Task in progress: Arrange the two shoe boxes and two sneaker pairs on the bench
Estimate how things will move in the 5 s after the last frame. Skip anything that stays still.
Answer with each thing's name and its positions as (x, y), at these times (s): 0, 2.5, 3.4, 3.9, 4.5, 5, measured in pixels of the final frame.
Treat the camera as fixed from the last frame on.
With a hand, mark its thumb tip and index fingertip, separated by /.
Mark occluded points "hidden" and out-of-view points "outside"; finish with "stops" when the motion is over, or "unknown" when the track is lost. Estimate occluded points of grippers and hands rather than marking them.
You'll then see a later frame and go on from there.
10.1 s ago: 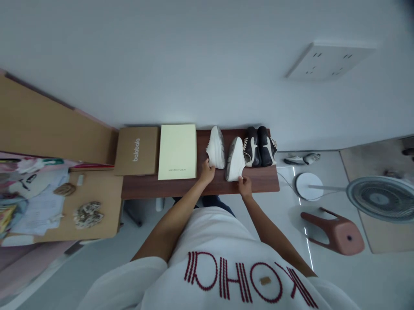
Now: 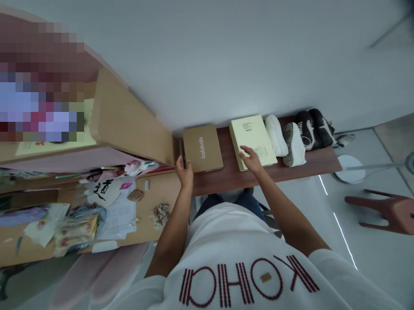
pale yellow shoe box: (253, 142) (249, 140) (235, 144) stops
left hand: (190, 161)/(183, 155) (242, 162)/(235, 160) (231, 165)/(225, 163) (227, 167)/(223, 168) unknown
right hand: (237, 152)/(239, 147) (264, 150)/(264, 140) (250, 156)/(248, 149) (259, 156)/(256, 153) (294, 162)/(295, 156) (290, 164)/(290, 160)

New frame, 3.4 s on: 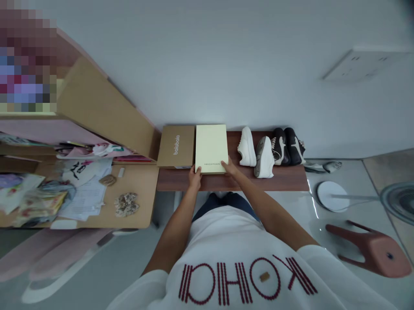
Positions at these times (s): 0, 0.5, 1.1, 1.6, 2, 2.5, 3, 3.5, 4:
white sneaker: (246, 147) (246, 147) (248, 145) (249, 144) (241, 145) (237, 146) stops
white sneaker: (264, 158) (264, 158) (262, 157) (261, 156) (261, 153) (253, 146) stops
right hand: (219, 160)/(222, 155) (227, 162)/(229, 160) (263, 175)/(267, 170) (259, 176)/(260, 172) (257, 171)/(260, 169) (251, 165)/(252, 163) (248, 165)/(249, 163) (263, 158)/(263, 160) (296, 161)/(300, 156)

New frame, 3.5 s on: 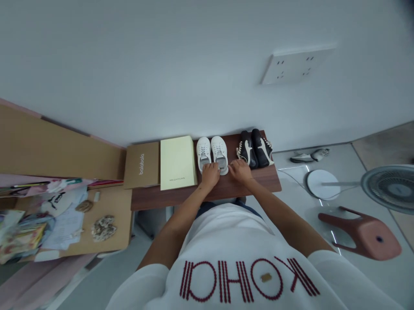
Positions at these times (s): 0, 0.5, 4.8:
left hand: (219, 171)/(218, 167) (247, 171)/(244, 164) (241, 163)/(240, 160)
right hand: (229, 167)/(231, 167) (264, 163)/(269, 157) (274, 159)/(272, 157)

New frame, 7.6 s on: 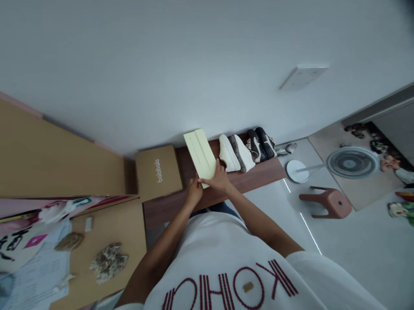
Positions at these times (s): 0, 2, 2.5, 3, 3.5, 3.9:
brown shoe box: (158, 172) (170, 169) (165, 172) stops
left hand: (201, 181)/(200, 174) (165, 190)/(163, 184) (146, 197)/(144, 193) unknown
right hand: (197, 182)/(218, 161) (168, 185)/(189, 167) (182, 178)/(184, 170) (177, 181)/(185, 171) (203, 197)/(201, 187) (198, 204)/(195, 198)

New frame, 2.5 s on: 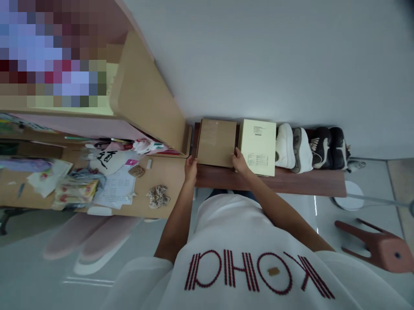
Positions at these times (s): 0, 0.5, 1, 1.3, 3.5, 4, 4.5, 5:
brown shoe box: (217, 143) (216, 140) (216, 140) (216, 140) (211, 134) (212, 132) (218, 134) (213, 135)
right hand: (231, 154)/(233, 147) (226, 155)/(233, 148) (244, 179)/(243, 169) (238, 182)/(236, 177) (220, 148)/(229, 142) unknown

